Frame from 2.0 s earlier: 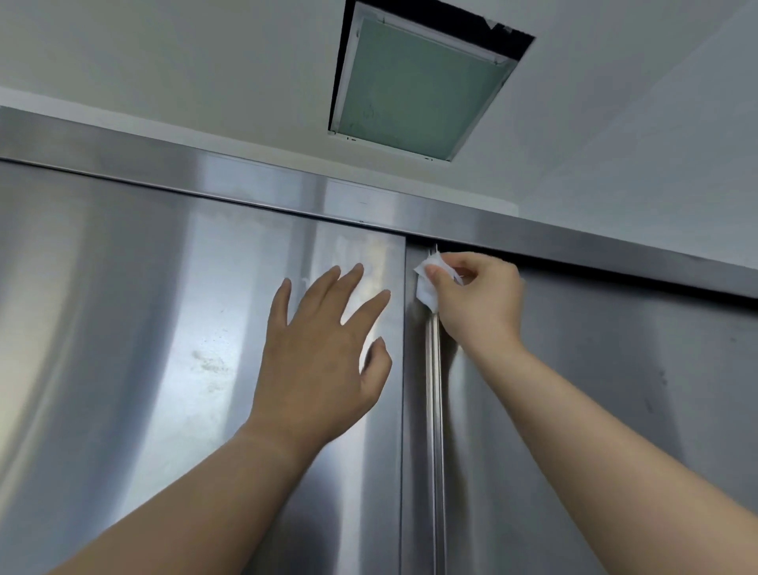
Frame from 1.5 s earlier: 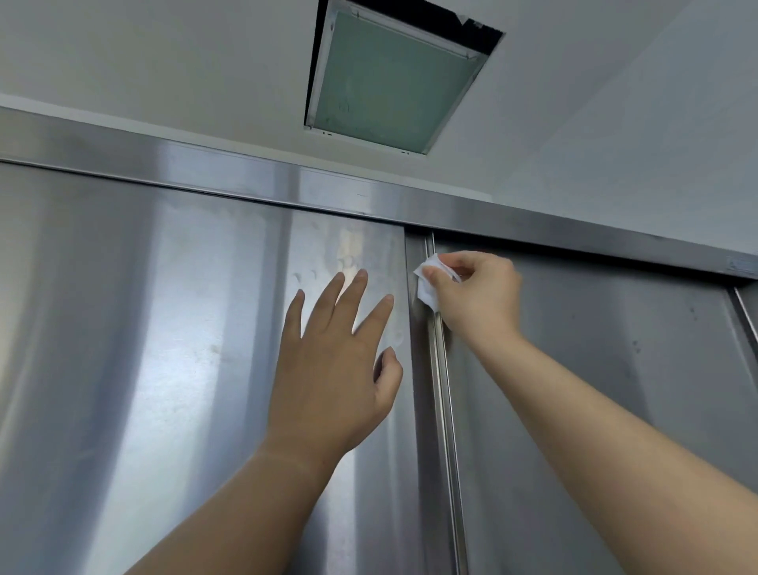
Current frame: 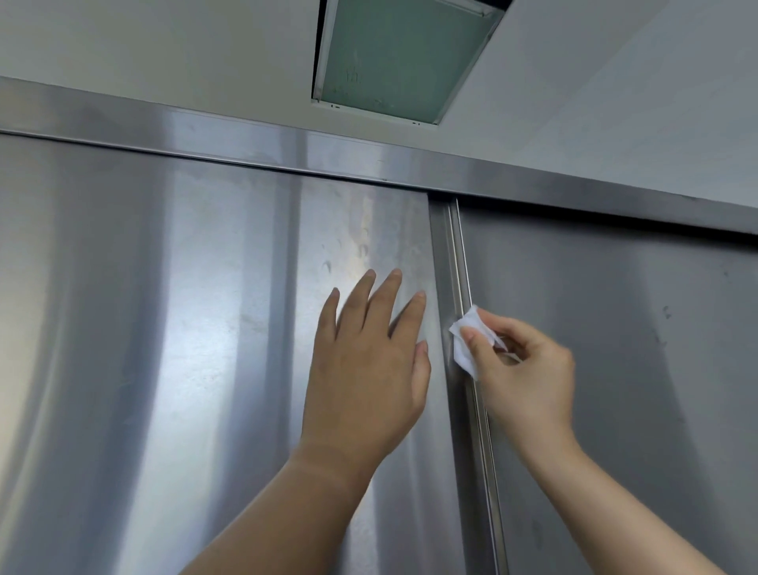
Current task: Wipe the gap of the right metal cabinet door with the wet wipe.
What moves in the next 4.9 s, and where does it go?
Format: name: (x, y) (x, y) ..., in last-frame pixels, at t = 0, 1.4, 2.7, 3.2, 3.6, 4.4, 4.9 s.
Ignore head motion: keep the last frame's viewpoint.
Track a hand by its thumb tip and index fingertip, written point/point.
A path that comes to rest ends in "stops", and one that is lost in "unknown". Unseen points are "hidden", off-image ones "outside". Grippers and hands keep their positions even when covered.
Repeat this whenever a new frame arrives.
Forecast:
white wet wipe: (471, 339) (477, 393) (489, 460) (488, 444) (493, 486) (497, 532) outside
left hand: (414, 341)/(409, 299) (428, 402)/(430, 350) (445, 438)/(432, 369) (433, 454)/(431, 382) (426, 456)/(431, 385) (428, 485)/(432, 411) (433, 509)/(437, 436)
right hand: (469, 328)/(471, 312) (472, 380)/(474, 362) (479, 439)/(483, 419) (472, 424)/(486, 409) (479, 461)/(491, 445) (487, 509)/(497, 486) (492, 560)/(505, 542)

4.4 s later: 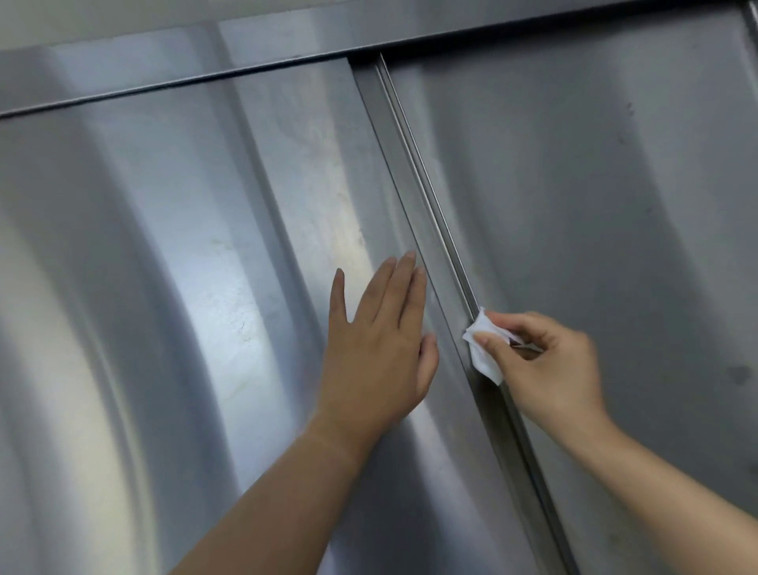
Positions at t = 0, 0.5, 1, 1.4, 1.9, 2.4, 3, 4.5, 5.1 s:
white wet wipe: (486, 344) (499, 376) (487, 348) (495, 366) (495, 368) (520, 432) (551, 502) (569, 554) (570, 551)
left hand: (421, 327)/(410, 270) (430, 343)/(420, 289) (429, 342)/(419, 290) (428, 338)/(420, 289) (450, 409)/(429, 354) (463, 437)/(438, 390) (458, 439)/(436, 394) (491, 503)/(476, 440) (489, 505)/(474, 442)
right hand: (476, 331)/(478, 311) (487, 364)/(491, 347) (477, 337)/(481, 318) (483, 354)/(488, 334) (488, 359)/(486, 335) (513, 425)/(520, 396) (539, 498)/(550, 468) (559, 546)/(565, 512) (554, 538)/(563, 514)

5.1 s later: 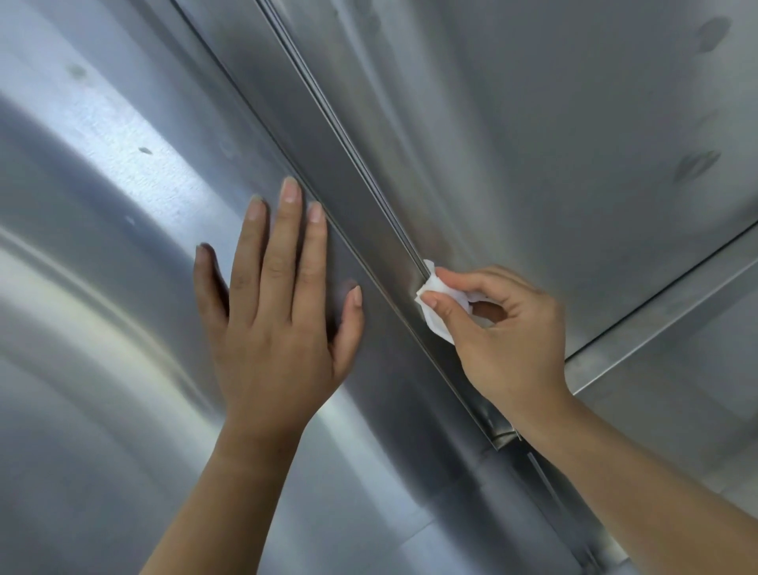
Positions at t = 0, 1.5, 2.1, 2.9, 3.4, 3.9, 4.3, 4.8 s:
white wet wipe: (439, 301) (477, 365) (501, 415) (504, 410) (514, 438) (552, 493) (595, 553) (626, 516)
left hand: (341, 278)/(301, 207) (429, 375)/(399, 328) (439, 388)/(419, 340) (466, 426)/(468, 378) (465, 425)/(467, 376) (456, 430)/(466, 385) (472, 494)/(475, 434) (517, 495)/(503, 435)
right hand: (425, 292)/(434, 267) (463, 358)/(470, 336) (487, 401)/(495, 390) (492, 407)/(501, 395) (503, 428)/(512, 418) (547, 474)/(558, 472) (582, 524)/(595, 518) (609, 494)/(614, 480)

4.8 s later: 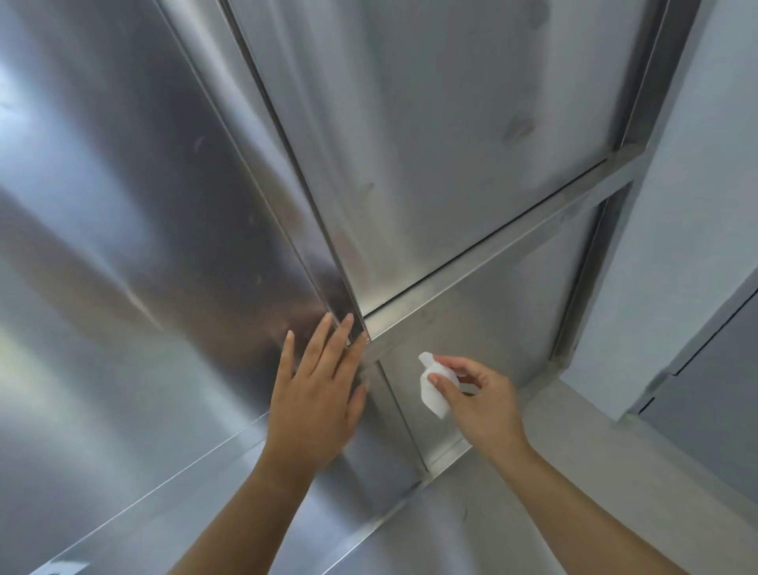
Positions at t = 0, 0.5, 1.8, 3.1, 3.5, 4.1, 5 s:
white wet wipe: (437, 387) (404, 387) (378, 370) (384, 384) (382, 377) (392, 400) (394, 404)
left hand: (360, 380)/(355, 335) (368, 390)/(365, 354) (355, 390)/(346, 371) (353, 389)/(344, 370) (356, 410)/(356, 391) stops
right hand: (428, 375)/(433, 360) (399, 380)/(402, 372) (372, 357)/(378, 362) (379, 373)/(384, 377) (376, 368)/(380, 367) (385, 390)/(391, 390) (387, 394)/(394, 395)

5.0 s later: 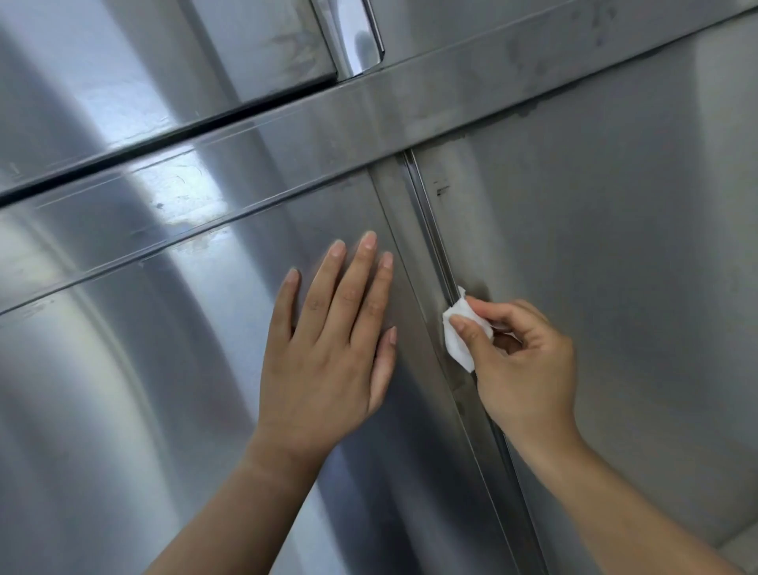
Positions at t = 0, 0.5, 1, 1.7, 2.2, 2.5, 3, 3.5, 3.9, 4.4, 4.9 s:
white wet wipe: (464, 331) (466, 336) (475, 360) (470, 347) (471, 352) (466, 337) (463, 330) (484, 391) (503, 448) (511, 466) (510, 461)
left hand: (381, 317)/(374, 250) (390, 325)/(375, 255) (394, 327)/(376, 255) (411, 364)/(398, 299) (411, 364)/(398, 298) (411, 362)/(398, 297) (411, 365)/(400, 300) (413, 371)/(404, 307) (437, 406)/(441, 351) stops
right hand: (451, 314)/(463, 300) (448, 318)/(460, 304) (458, 343)/(467, 332) (459, 334)/(467, 316) (464, 338)/(469, 321) (460, 321)/(466, 306) (454, 311)/(461, 295) (473, 376)/(481, 364) (492, 432)/(501, 425) (500, 453)/(509, 443) (502, 449)/(508, 436)

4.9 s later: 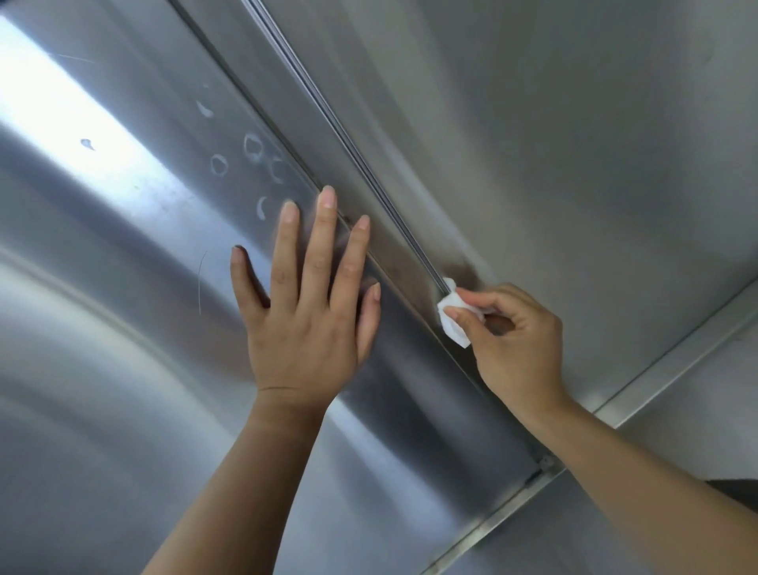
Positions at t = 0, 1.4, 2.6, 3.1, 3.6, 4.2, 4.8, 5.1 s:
white wet wipe: (457, 314) (469, 325) (466, 323) (476, 336) (476, 339) (492, 360) stops
left hand: (362, 277)/(349, 216) (399, 292)/(411, 234) (417, 296)/(433, 246) (417, 297)/(435, 248) (412, 347)/(428, 304) (411, 344)/(424, 304) stops
right hand: (449, 305)/(452, 290) (466, 321)/(470, 310) (462, 320)/(466, 310) (473, 334)/(477, 325) (476, 336)/(480, 325) (488, 358)/(495, 347) (488, 357)/(493, 339) (487, 356)/(492, 340)

